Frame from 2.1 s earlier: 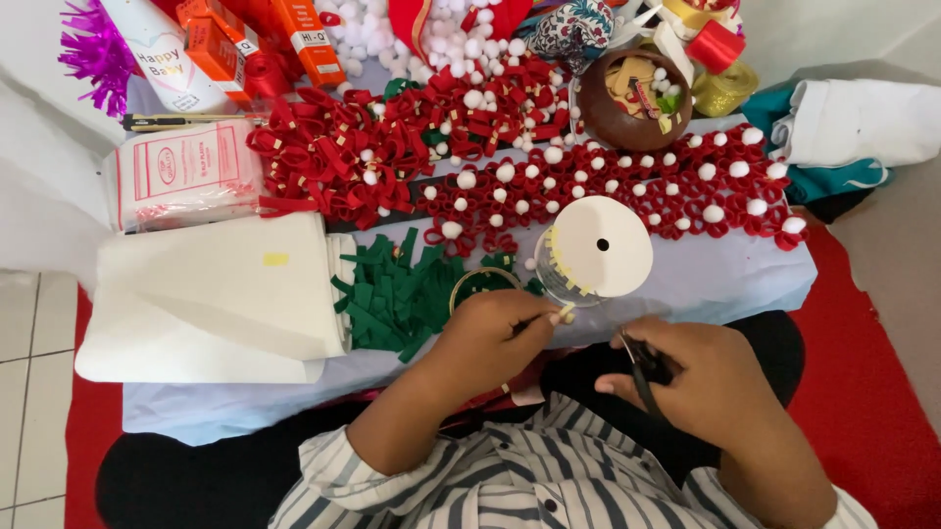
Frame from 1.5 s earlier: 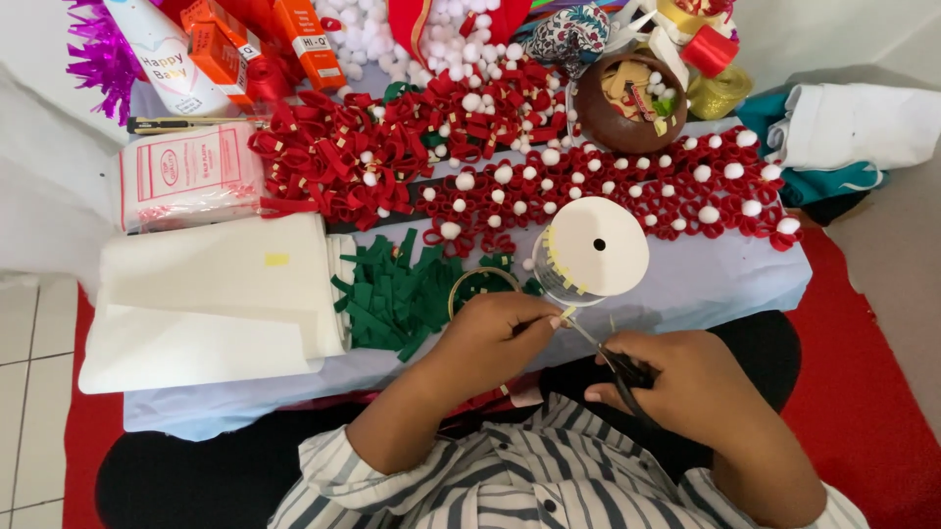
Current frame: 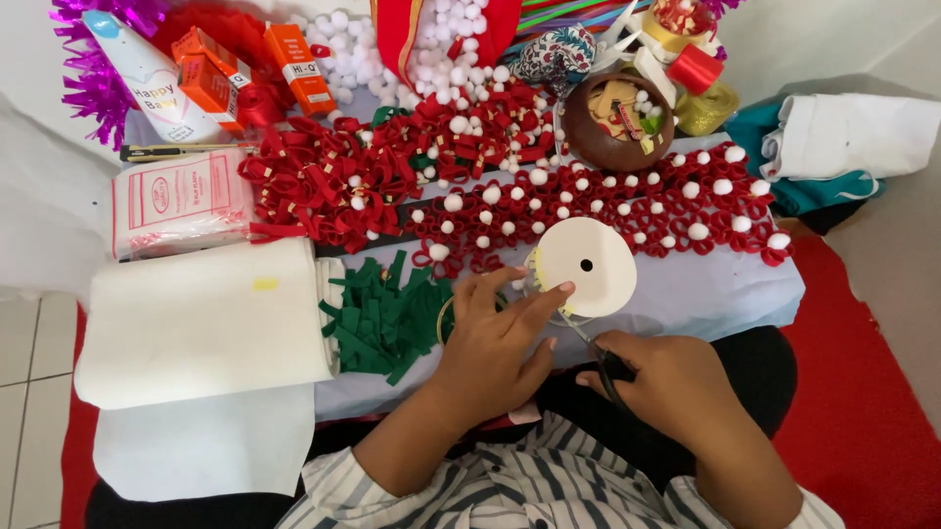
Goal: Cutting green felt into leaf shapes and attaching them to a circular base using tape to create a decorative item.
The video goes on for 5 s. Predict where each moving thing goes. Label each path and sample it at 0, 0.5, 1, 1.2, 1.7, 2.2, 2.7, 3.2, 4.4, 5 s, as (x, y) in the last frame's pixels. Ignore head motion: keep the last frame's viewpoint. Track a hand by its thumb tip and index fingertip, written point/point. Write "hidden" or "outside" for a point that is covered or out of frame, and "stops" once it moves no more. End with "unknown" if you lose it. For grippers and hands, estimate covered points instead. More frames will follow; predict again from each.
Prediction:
black-handled scissors: (603, 363) (601, 365) (664, 351) (662, 343) (621, 368) (626, 347) (624, 310) (626, 341) (662, 307) (626, 338)
small yellow tape piece: hidden hidden (573, 304) (587, 325) (579, 357) (572, 342) (556, 335) (561, 344) (559, 334) (539, 313)
left hand: (549, 339)/(569, 286) (544, 330)/(574, 284) (553, 353)/(576, 309) (562, 363)/(590, 331) (572, 374)/(578, 358) (564, 367)/(574, 344) (560, 357)/(569, 333) (557, 352)/(543, 301) (552, 337)/(538, 303) (531, 319)/(515, 276)
right hand: (587, 382)/(600, 355) (585, 384)/(595, 359) (622, 374)/(632, 332) (622, 361)/(635, 323) (589, 371)/(596, 343) (592, 349)/(605, 325) (589, 320)/(599, 296) (589, 357)/(600, 326) (614, 298)/(641, 268) (585, 317)/(609, 305)

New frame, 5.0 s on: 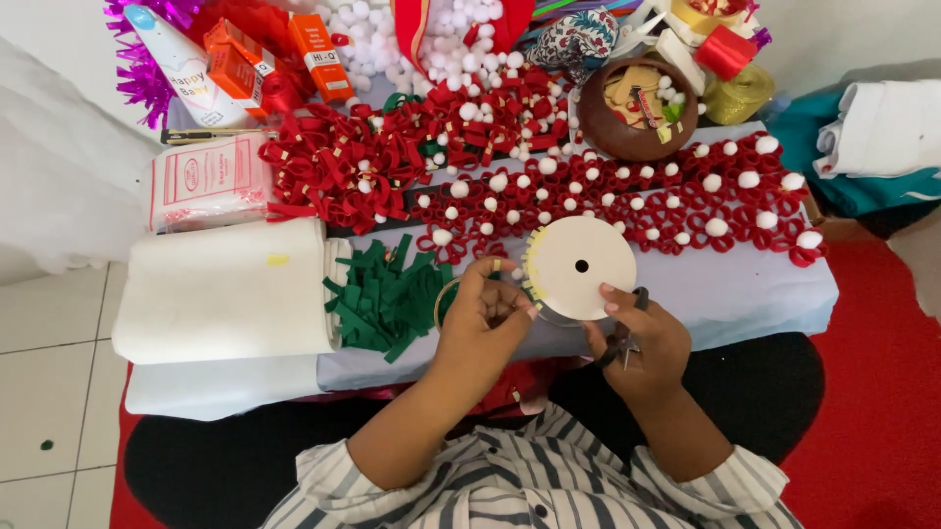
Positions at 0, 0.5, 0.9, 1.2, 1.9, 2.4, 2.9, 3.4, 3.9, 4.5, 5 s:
black-handled scissors: (623, 338) (621, 333) (621, 333) (621, 336) (631, 341) (629, 339) (629, 337) (628, 342) (625, 333) (613, 311) (586, 336)
left hand: (527, 313)/(514, 269) (534, 304)/(500, 258) (537, 303)/(500, 258) (537, 306)/(501, 259) (511, 298)/(530, 278) (525, 309)/(535, 288) (532, 316)/(531, 303) (517, 320)/(534, 296) (538, 365)/(579, 326) (515, 337)/(532, 316) (532, 343)/(534, 341)
right hand: (584, 314)/(607, 304) (582, 314)/(605, 304) (583, 315)/(605, 306) (583, 316)/(605, 310) (584, 324)/(614, 307) (584, 322)/(614, 304) (584, 319)/(614, 303) (585, 322)/(615, 305) (583, 350)/(605, 309) (570, 323)/(588, 300) (552, 347)/(561, 329)

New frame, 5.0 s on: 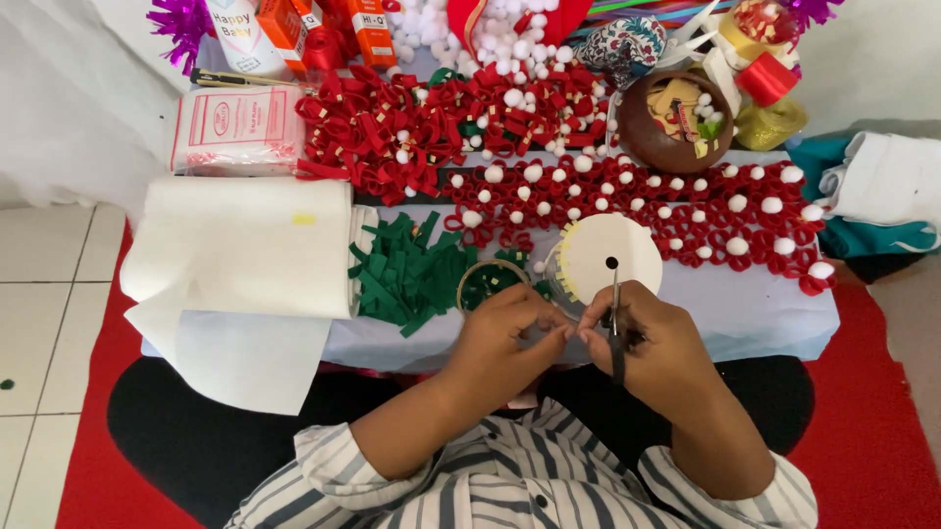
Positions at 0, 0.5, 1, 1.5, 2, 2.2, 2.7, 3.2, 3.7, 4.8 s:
black-handled scissors: (616, 326) (647, 319) (628, 351) (609, 347) (642, 351) (670, 383) (589, 373) (570, 376) (575, 382) (614, 350)
yellow tape roll: (493, 292) (493, 292) (493, 292) (493, 292) (493, 292) (493, 292) (501, 315) (491, 325) (502, 326) (520, 342)
left hand: (566, 326)/(569, 324) (556, 315)/(569, 306) (558, 313)/(571, 305) (558, 312)/(570, 305) (550, 335)/(558, 337) (531, 350)/(523, 337) (483, 360)/(486, 342) (469, 366)/(474, 351) (477, 364)/(483, 349) (507, 383)/(509, 370)
right hand: (580, 333)/(591, 317) (607, 312)/(630, 285) (596, 343)/(607, 326) (584, 341)/(593, 320) (602, 335)/(622, 316) (621, 379)/(651, 349) (546, 392)/(571, 347) (533, 402)/(559, 357) (535, 407)/(557, 364) (576, 354)/(597, 329)

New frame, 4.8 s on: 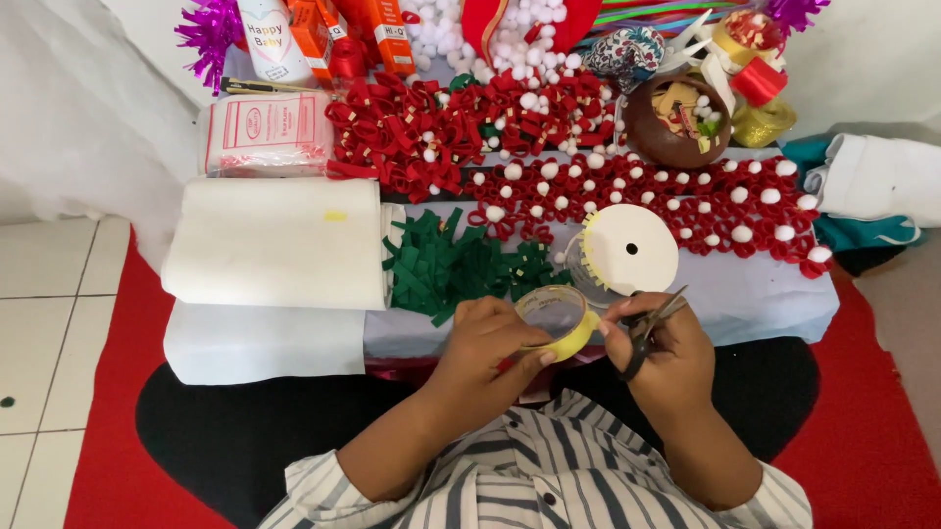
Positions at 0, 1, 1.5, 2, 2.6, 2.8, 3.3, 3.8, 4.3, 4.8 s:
black-handled scissors: (644, 328) (603, 361) (600, 358) (600, 354) (601, 346) (617, 349) (635, 359) (632, 359) stops
yellow tape roll: (554, 323) (535, 321) (536, 322) (536, 323) (536, 319) (520, 299) (531, 306) stops
left hand: (550, 359)/(552, 346) (537, 338)/(543, 336) (538, 340)/(544, 336) (538, 341)/(543, 338) (537, 337)/(542, 336) (531, 326)/(537, 322) (540, 342)/(545, 328) (538, 338)/(540, 326) stops
right hand: (607, 333)/(627, 309) (569, 377)/(594, 356) (566, 377)/(584, 352) (570, 372)/(584, 347) (575, 359)/(587, 341) (584, 360)/(602, 347) (592, 367)/(664, 277) (595, 355)/(635, 283) (595, 357)/(633, 289) (589, 365)/(629, 295)

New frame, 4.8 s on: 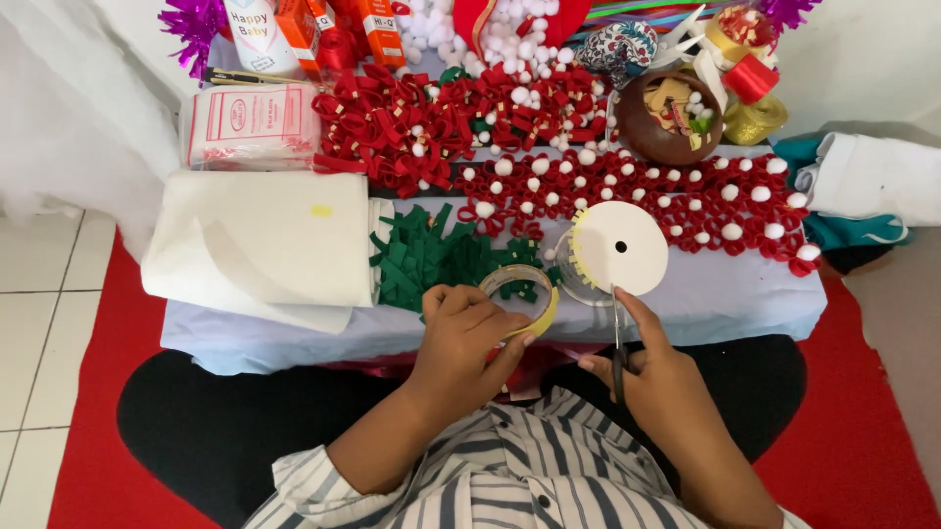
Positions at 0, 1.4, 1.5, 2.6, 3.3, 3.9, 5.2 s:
black-handled scissors: (619, 356) (605, 363) (603, 363) (600, 359) (596, 357) stops
yellow tape roll: (518, 304) (540, 311) (540, 311) (532, 307) (534, 310) stops
right hand: (582, 361)/(623, 292) (571, 392)/(595, 341) (568, 392)/(592, 345) (563, 387)/(590, 342) (562, 382)/(588, 333) (560, 384)/(585, 330) (555, 382)/(572, 330)

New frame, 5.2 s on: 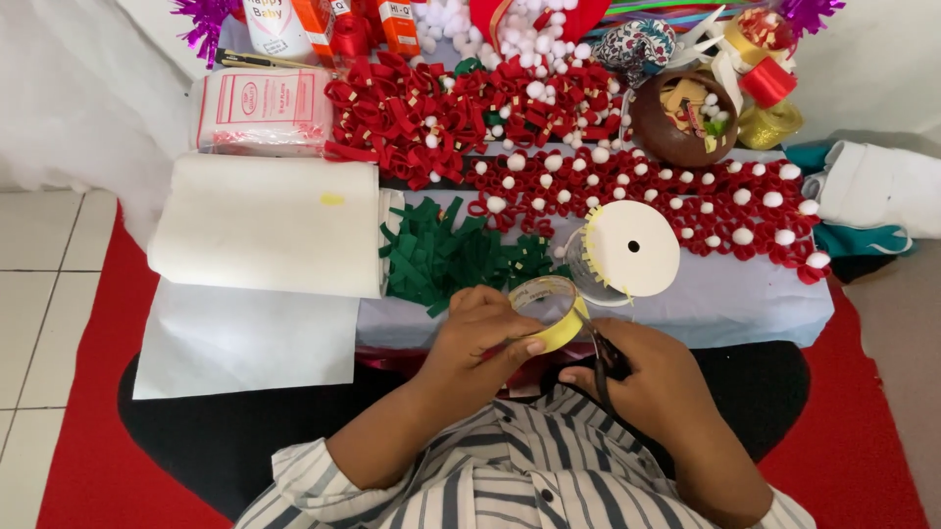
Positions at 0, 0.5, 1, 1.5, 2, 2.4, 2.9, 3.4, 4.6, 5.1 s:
black-handled scissors: (601, 356) (599, 353) (598, 350) (601, 347) (576, 350) (582, 353) (589, 371) (642, 380) (673, 374) (680, 306)
yellow tape roll: (545, 314) (542, 313) (540, 312) (513, 276) (492, 245) stops
thin yellow tape strip: hidden (576, 300) (577, 301) (581, 302) (552, 324) (570, 325) (615, 302) (629, 309) hidden hidden
left hand: (539, 348)/(549, 336) (537, 345)/(545, 334) (536, 341)/(545, 330) (529, 302)/(542, 291) (560, 306)/(560, 295) (573, 309)/(573, 299) (598, 309)/(604, 297) (593, 322)/(616, 313) (635, 301)/(649, 240) (632, 304)/(647, 247)
right hand: (565, 382)/(583, 331) (561, 374)/(588, 334) (560, 365)/(588, 337) (568, 361)/(592, 322) (579, 367)/(576, 324) (588, 367)/(581, 325) (577, 397)/(570, 346) (611, 407)/(611, 373) (643, 392)/(642, 366) (643, 309)/(671, 273)

